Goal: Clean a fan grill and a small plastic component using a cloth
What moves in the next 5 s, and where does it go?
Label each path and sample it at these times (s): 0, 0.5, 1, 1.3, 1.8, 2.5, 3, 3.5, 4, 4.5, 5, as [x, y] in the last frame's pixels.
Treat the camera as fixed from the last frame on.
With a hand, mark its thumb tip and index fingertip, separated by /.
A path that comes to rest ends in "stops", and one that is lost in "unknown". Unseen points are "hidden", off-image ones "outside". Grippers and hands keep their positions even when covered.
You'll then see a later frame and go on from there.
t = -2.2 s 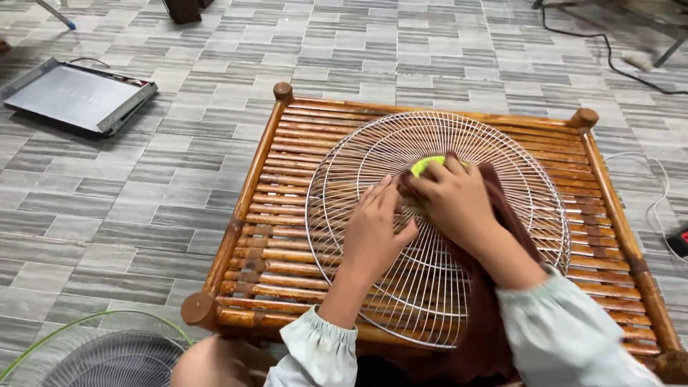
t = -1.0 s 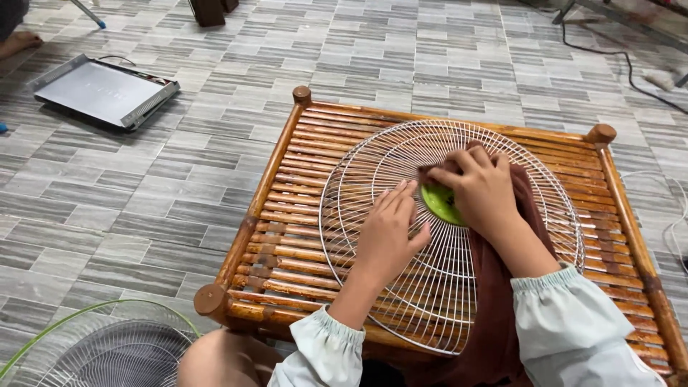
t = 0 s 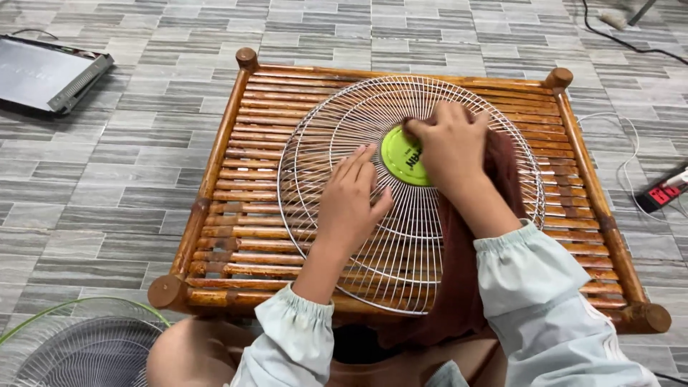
white wire fan grill with green hub: [410, 163] [418, 163] [416, 165] [422, 163] [422, 158] [425, 161] [423, 162] [419, 154] stops
brown cloth: [464, 242] [499, 268] [459, 242] [512, 240] [459, 230] [480, 256] [520, 285] [486, 218] [484, 305] [475, 239] [464, 270]
left hand: [386, 191]/[372, 189] [385, 191]/[371, 189] [387, 192]/[373, 194] [388, 191]/[373, 195] [390, 190]/[379, 181] [390, 185]/[373, 194] [387, 185]/[375, 193] [375, 177]/[371, 188] stops
right hand: [429, 135]/[412, 128] [457, 195]/[439, 180] [426, 123]/[422, 129] [465, 164]/[464, 159] [394, 157]/[396, 152] [461, 157]/[463, 139] [495, 234]/[503, 221] [398, 175]/[404, 154] [421, 289]/[428, 284] [393, 187]/[404, 171] [398, 233]/[397, 228]

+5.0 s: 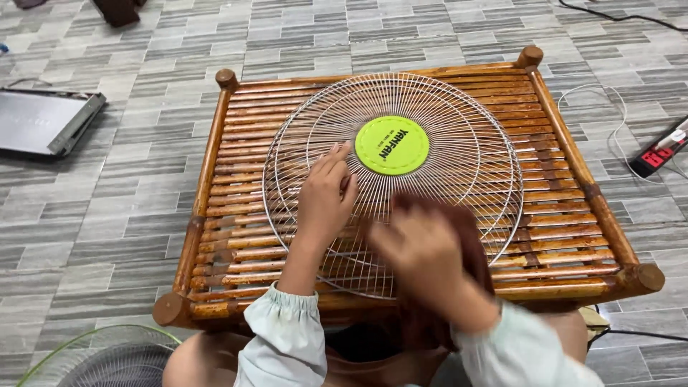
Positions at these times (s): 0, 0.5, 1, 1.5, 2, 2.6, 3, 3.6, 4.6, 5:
white wire fan grill with green hub: [392, 155] [393, 155] [388, 155] [396, 157] [398, 156] [393, 164] [386, 155] [391, 159] [404, 164] [385, 143]
brown cloth: [446, 258] [439, 246] [451, 237] [455, 244] [461, 235] [461, 283] [442, 237] [456, 287] [461, 315] [442, 234]
left hand: [352, 177]/[346, 187] [367, 183]/[349, 189] [364, 184]/[348, 196] [365, 183]/[348, 192] [365, 186]/[343, 189] [348, 187]/[366, 165] [348, 181]/[363, 165] [347, 175]/[355, 176] [349, 178]/[363, 174] [355, 189]/[366, 158]
right hand: [379, 229]/[377, 225] [397, 230]/[403, 196] [416, 206]/[406, 184] [415, 246]/[411, 226] [442, 200]/[420, 197] [440, 305]/[420, 292] [421, 211]/[397, 188] [431, 305]/[422, 290] [450, 335]/[441, 321] [417, 205]/[400, 186]

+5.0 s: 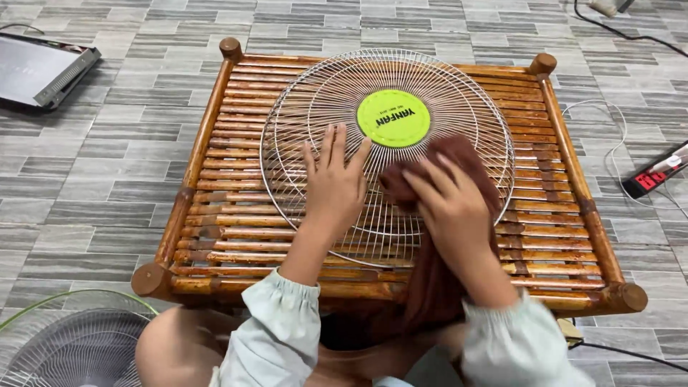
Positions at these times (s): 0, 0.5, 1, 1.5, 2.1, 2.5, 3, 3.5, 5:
white wire fan grill with green hub: [392, 128] [401, 139] [413, 154] [412, 155] [411, 152] [408, 147] [406, 138] [407, 151] [415, 144]
brown cloth: [441, 226] [445, 253] [453, 282] [437, 239] [448, 265] [436, 242] [428, 225] [446, 267] [446, 216]
left hand: [357, 172]/[371, 142] [358, 181]/[372, 152] [357, 188]/[376, 164] [355, 193]/[376, 165] [356, 188]/[377, 161] [358, 185]/[376, 158] [356, 187]/[370, 170] [354, 190]/[375, 167] [360, 183]/[381, 161]
right hand: [418, 195]/[404, 173] [431, 240]/[416, 206] [422, 303]/[413, 300] [424, 210]/[407, 194] [401, 293]/[412, 264] [395, 223]/[410, 197] [399, 182]/[391, 154] [413, 287]/[409, 258] [413, 223]/[413, 180]

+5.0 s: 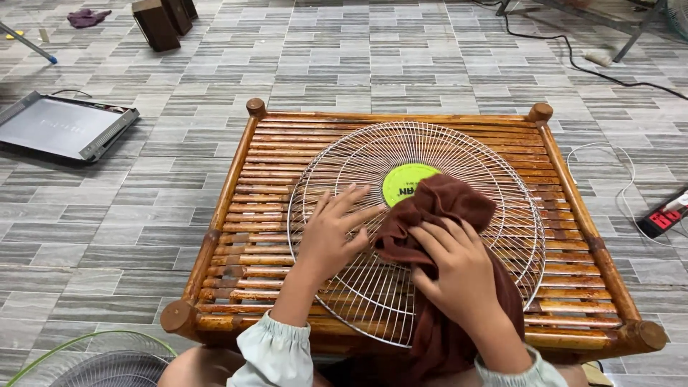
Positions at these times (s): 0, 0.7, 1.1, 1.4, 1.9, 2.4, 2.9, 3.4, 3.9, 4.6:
white wire fan grill with green hub: [413, 191] [404, 189] [401, 188] [400, 184] [401, 187] [401, 181] [403, 188] stops
brown cloth: [446, 258] [432, 260] [439, 276] [419, 249] [456, 293] [425, 252] [468, 303] [444, 270] [458, 282] [472, 310]
left hand: [363, 229]/[382, 207] [365, 212]/[371, 197] [360, 211]/[369, 191] [369, 213]/[365, 197] [361, 210]/[370, 191] stops
right hand: [415, 266]/[413, 225] [409, 278]/[401, 239] [388, 301]/[397, 256] [373, 223]/[380, 191] [427, 312]/[420, 283] [395, 214]/[392, 196] [447, 309]/[438, 282] [423, 241]/[423, 223] [441, 273]/[438, 249] [466, 326]/[463, 297]

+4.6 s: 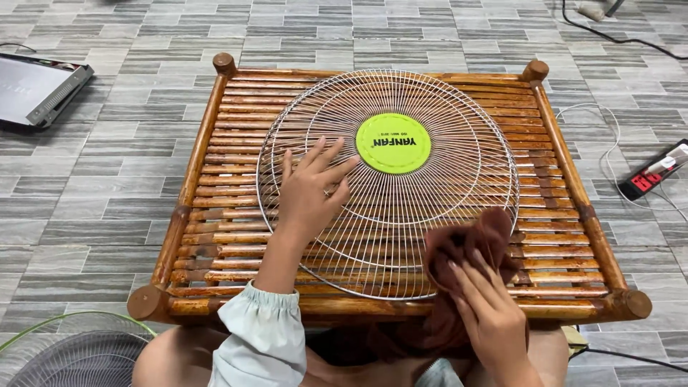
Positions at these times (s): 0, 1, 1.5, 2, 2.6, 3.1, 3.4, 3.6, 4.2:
white wire fan grill with green hub: [392, 153] [383, 158] [374, 141] [387, 154] [389, 143] [387, 156] [385, 151] [389, 155] [384, 152]
brown cloth: [462, 279] [441, 279] [407, 220] [433, 284] [409, 231] [421, 255] [405, 228] [411, 242] [419, 244]
left hand: [347, 179]/[357, 161] [341, 179]/[345, 165] [362, 186]/[345, 153] [359, 185]/[353, 158] [360, 186]/[354, 157] [360, 187]/[352, 161] [353, 197]/[353, 161] [356, 195]/[355, 160] [357, 184]/[350, 158]
right hand: [456, 295]/[453, 267] [433, 299]/[417, 273] [395, 171]/[380, 155] [421, 309]/[414, 274] [402, 203]/[389, 182] [424, 259]/[409, 241] [410, 175]/[404, 163] [384, 236]/[391, 201] [418, 218]/[403, 200]

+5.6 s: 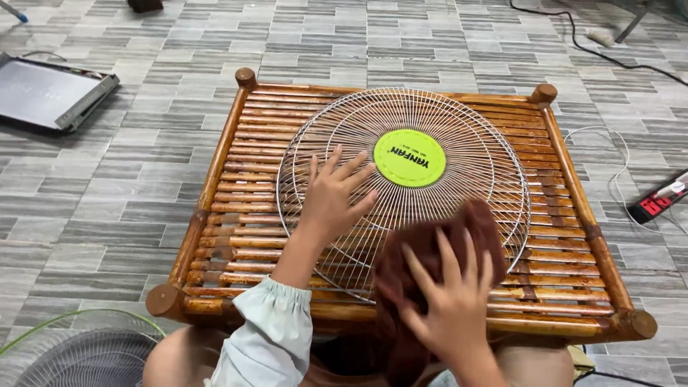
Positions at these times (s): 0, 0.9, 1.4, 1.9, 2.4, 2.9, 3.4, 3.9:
white wire fan grill with green hub: [409, 168] [406, 163] [398, 165] [391, 156] [388, 150] [403, 165] [397, 152] [398, 158]
brown cloth: [432, 279] [426, 256] [460, 250] [433, 270] [410, 207] [418, 275] [406, 241] [409, 269]
left hand: [378, 195]/[376, 168] [376, 191]/[372, 165] [399, 197]/[371, 160] [367, 180]/[361, 151] [361, 179]/[362, 157] [362, 183]/[374, 169] [357, 181]/[365, 169] [365, 182]/[370, 163]
right hand: [402, 296]/[406, 249] [415, 254]/[408, 223] [481, 229]/[475, 210] [420, 285]/[416, 244] [401, 169]/[390, 154] [369, 293]/[376, 252] [374, 204]/[374, 172] [397, 246]/[386, 234]

